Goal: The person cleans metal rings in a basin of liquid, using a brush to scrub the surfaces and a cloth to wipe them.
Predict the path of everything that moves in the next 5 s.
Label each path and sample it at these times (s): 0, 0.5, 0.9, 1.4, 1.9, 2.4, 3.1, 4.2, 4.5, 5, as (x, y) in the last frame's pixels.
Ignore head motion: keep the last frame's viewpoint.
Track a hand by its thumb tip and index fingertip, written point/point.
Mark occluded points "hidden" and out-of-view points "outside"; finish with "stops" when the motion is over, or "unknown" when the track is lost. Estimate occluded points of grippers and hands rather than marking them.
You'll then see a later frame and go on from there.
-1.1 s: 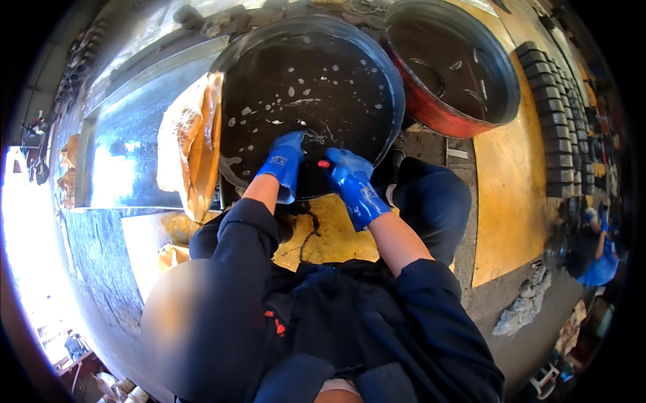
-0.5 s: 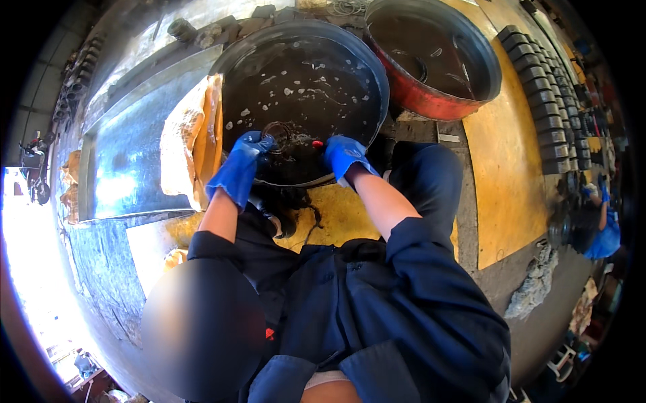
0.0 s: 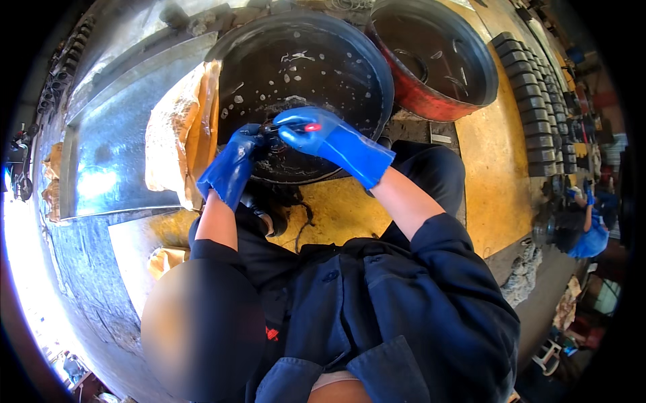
brush with red-tipped handle: (290, 129) (287, 112) (317, 128) (295, 105) (299, 129) (305, 123) (312, 119) (300, 110) (332, 139) (330, 139)
dark metal ring: (268, 139) (262, 132) (268, 122) (270, 122) (268, 126) (270, 128) (282, 117) (282, 125) (269, 111) (192, 136)
left hand: (269, 131)/(271, 129) (267, 126)/(268, 125) (267, 119)/(266, 118) (263, 119)/(266, 118) (256, 117)/(265, 118) (259, 121)/(267, 121) (280, 128)/(280, 119) (284, 141)/(287, 135) (271, 125)/(274, 119) (195, 130)/(194, 126)
right hand: (287, 129)/(283, 125) (286, 114)/(284, 112) (309, 127)/(306, 131) (287, 99)/(285, 109) (288, 132)/(296, 136) (297, 123)/(296, 120) (307, 120)/(303, 131) (299, 114)/(293, 106) (327, 135)/(324, 126) (330, 139)/(331, 133)

